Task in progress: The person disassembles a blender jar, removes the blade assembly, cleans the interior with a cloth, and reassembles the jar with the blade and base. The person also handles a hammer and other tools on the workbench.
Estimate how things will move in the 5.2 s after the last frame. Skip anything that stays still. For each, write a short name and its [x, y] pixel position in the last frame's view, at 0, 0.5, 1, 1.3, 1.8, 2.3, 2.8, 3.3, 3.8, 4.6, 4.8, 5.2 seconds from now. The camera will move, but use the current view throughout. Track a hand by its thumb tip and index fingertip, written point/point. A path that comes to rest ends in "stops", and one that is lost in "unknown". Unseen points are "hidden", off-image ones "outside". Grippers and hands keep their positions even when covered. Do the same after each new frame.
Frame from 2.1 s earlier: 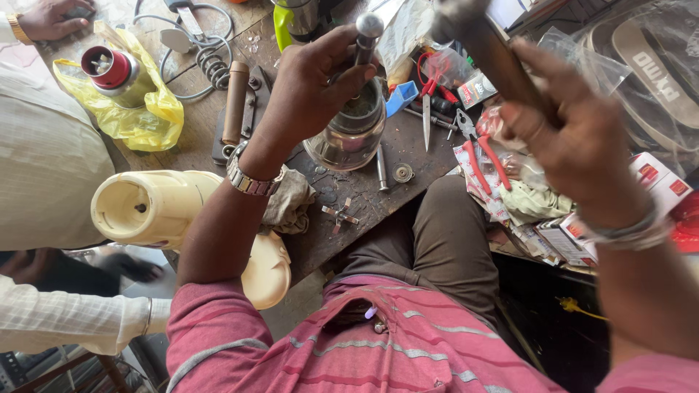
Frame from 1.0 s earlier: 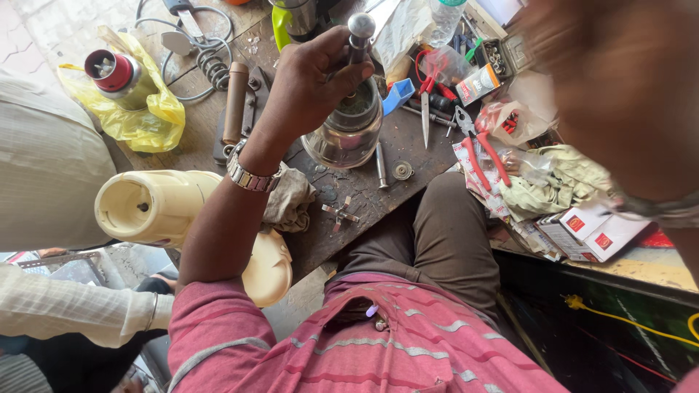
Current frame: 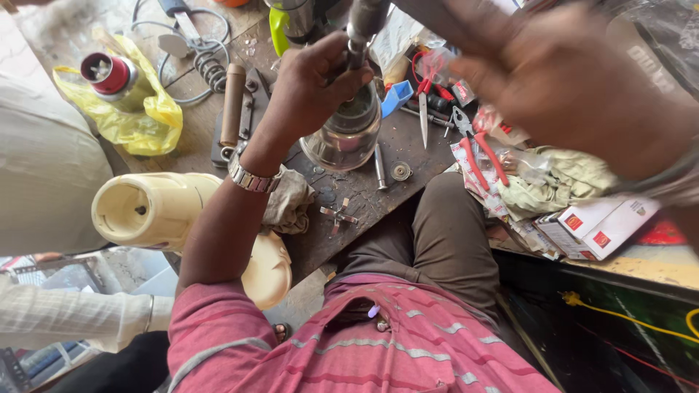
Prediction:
wooden-handled hammer: [437, 16] [463, 26] [453, 24] [447, 23] [467, 29] hidden hidden hidden [541, 59] [541, 50] [617, 43] [474, 44]
steel punch with round head: [356, 48] [355, 55] [359, 53] [355, 59] [357, 59] [359, 61] [361, 61] [363, 62] [347, 37] [363, 62] stops
left hand: [368, 75]/[360, 64] [365, 79]/[356, 68] [369, 79]/[350, 77] [368, 84]/[353, 76] [370, 81]/[359, 72] [369, 86]/[357, 77] [371, 86]/[366, 71] [370, 87]/[365, 71] [366, 58]/[361, 46] [372, 86]/[374, 64] stops
right hand: [485, 78]/[482, 38] [497, 79]/[490, 40] [542, 75]/[537, 40] [484, 80]/[475, 48] [522, 91]/[512, 55] [540, 66]/[533, 30] [548, 69]/[544, 35] [494, 102]/[477, 49] [539, 117]/[546, 30] [528, 121]/[548, 44] [557, 89]/[578, 19] [496, 96]/[491, 14]

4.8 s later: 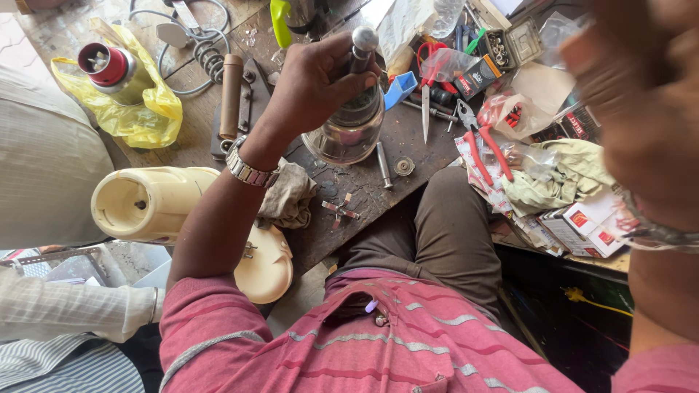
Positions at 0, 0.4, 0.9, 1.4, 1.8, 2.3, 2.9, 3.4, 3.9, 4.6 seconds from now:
steel blender jar with blue handle: [347, 123] [347, 123] [347, 123] [347, 123] [347, 123] [353, 110] [389, 191] [415, 164] [417, 172] [429, 168]
wooden-handled hammer: [623, 38] [467, 34] [531, 121] [427, 140] [400, 133] [407, 135] stops
steel punch with round head: [362, 53] [360, 55] [455, 188] [412, 117] stops
T-handle reamer tool: [436, 112] [436, 112] [436, 112] [436, 112] [436, 112] [436, 112] [436, 112] [470, 112] [563, 201] [470, 207]
left hand: [373, 79]/[374, 55] [375, 77]/[375, 59] [436, 180]/[450, 174] [395, 171]/[399, 169] [389, 186]/[387, 176] [382, 105]/[319, 47] [309, 144]/[322, 120] [375, 148]/[400, 144] [371, 135]/[393, 135] [378, 135]/[403, 137]
right hand: [560, 84]/[583, 11] [496, 91]/[492, 6] [526, 159]/[544, 115] [427, 161]/[433, 133] [420, 130]/[417, 117] [441, 110]/[442, 107] [440, 109]/[442, 108] [482, 111]/[482, 102] [605, 227]/[618, 224] [494, 238]/[487, 227]

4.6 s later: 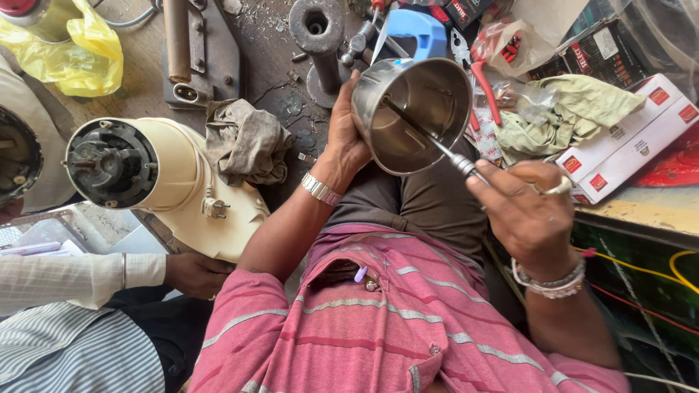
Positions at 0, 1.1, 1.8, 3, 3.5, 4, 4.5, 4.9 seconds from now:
steel blender jar with blue handle: [412, 112] [424, 162] [449, 166] [478, 148] [489, 160] [487, 156] [489, 153] [507, 154]
T-handle reamer tool: [453, 158] [516, 175] [501, 167] hidden hidden hidden hidden hidden
left hand: [353, 73]/[382, 75] [348, 145]/[374, 103] [388, 164]/[403, 140] [382, 188]/[390, 134] [399, 194]/[397, 137] [403, 196]/[412, 132] [418, 193]/[416, 117] [419, 194]/[430, 127]
right hand: [480, 190]/[473, 178] [494, 174]/[483, 162] [504, 161]/[497, 157] [522, 147]/[515, 134] [530, 153]/[519, 126] [520, 139]/[506, 127] [516, 149]/[500, 128] [532, 159]/[533, 130]

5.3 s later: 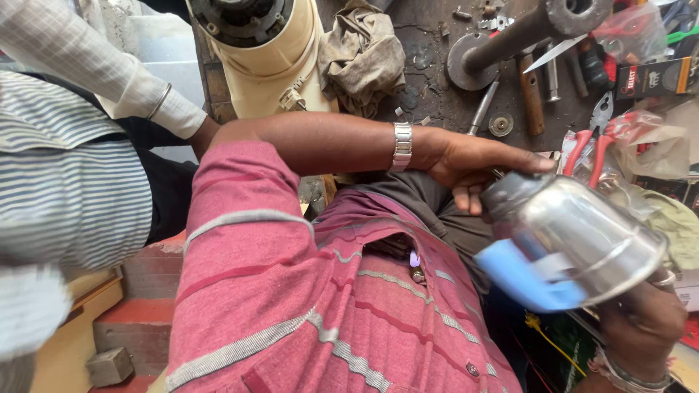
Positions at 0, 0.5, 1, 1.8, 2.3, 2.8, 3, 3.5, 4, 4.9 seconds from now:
steel blender jar with blue handle: [579, 237] [571, 244] [591, 247] [588, 261] [562, 258] [543, 185] [542, 179] [524, 191] [550, 221] [501, 183]
T-handle reamer tool: hidden hidden hidden hidden hidden [612, 230] [622, 236] hidden hidden [579, 246]
left hand: [530, 187]/[549, 178] [503, 225]/[566, 170] [501, 221]/[600, 153] [512, 218]/[575, 158] [506, 214]/[588, 188] [546, 104]/[580, 139] [545, 90]/[576, 115] [545, 118]/[580, 91] [546, 156]/[605, 126] [499, 115]/[504, 123]
right hand: [597, 272]/[612, 259] [577, 278]/[595, 260] [573, 272]/[596, 252] [574, 250]/[597, 227] [543, 268]/[563, 243] [560, 253]/[561, 192] [574, 253]/[567, 194] [510, 231]/[501, 226] [509, 231]/[537, 214] [544, 237]/[573, 217]

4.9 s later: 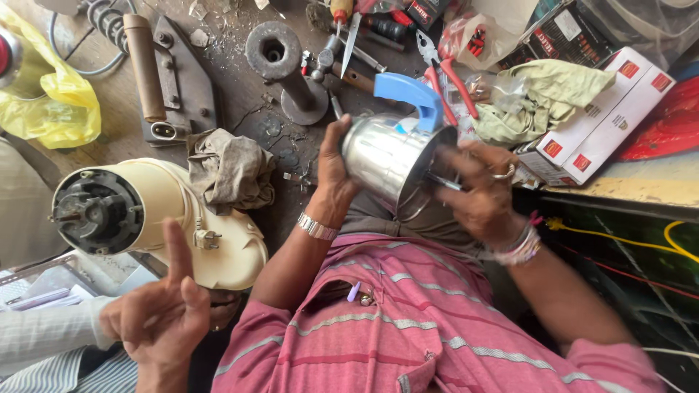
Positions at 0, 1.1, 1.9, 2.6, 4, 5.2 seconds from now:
steel blender jar with blue handle: [395, 159] [363, 180] [221, 201] [290, 187] [363, 178] [395, 142]
T-handle reamer tool: [442, 180] [414, 209] [387, 53] stops
cross-shaped blender blade: [302, 180] [302, 180] [302, 180] [364, 140] hidden hidden
left hand: [343, 120]/[357, 118] [307, 137]/[314, 127] [222, 192]/[249, 176] [256, 173]/[279, 165] [308, 154]/[333, 150] [377, 154]/[375, 133]
right hand: [446, 179]/[442, 151] [430, 237]/[413, 218] [379, 110]/[372, 95] [389, 124]/[390, 132] [360, 186]/[361, 185] [449, 127]/[430, 91]

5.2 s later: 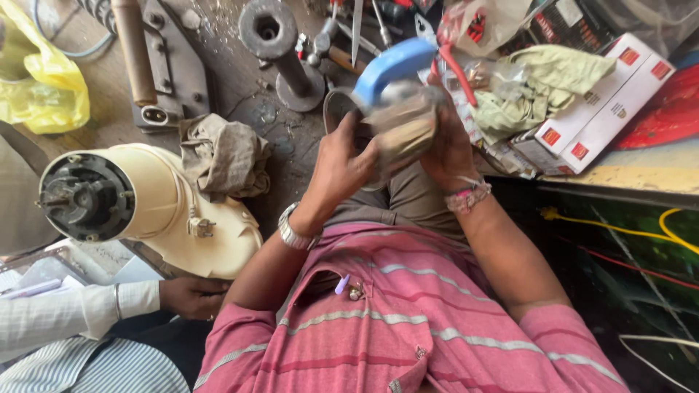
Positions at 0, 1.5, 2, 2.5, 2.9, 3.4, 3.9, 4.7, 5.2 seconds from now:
steel blender jar with blue handle: [391, 129] [363, 154] [428, 139] [383, 141] [381, 140] [377, 144] [333, 174] [360, 164] [406, 148]
cross-shaped blender blade: hidden hidden [419, 123] hidden hidden hidden hidden hidden [408, 136]
left hand: [373, 141]/[370, 119] [380, 167]/[395, 148] [379, 103]/[384, 74] [387, 128]/[383, 113] [369, 113]/[391, 108] [356, 120]/[381, 115] [326, 171]/[351, 162] [339, 151]/[357, 143] [390, 128]/[400, 100]
right hand: [446, 113]/[426, 77] [438, 170]/[436, 110] [450, 114]/[427, 96] [444, 122]/[416, 108] [439, 122]/[409, 111] [435, 123]/[407, 115] [380, 154]/[387, 115] [426, 137]/[423, 124] [427, 112]/[405, 102]

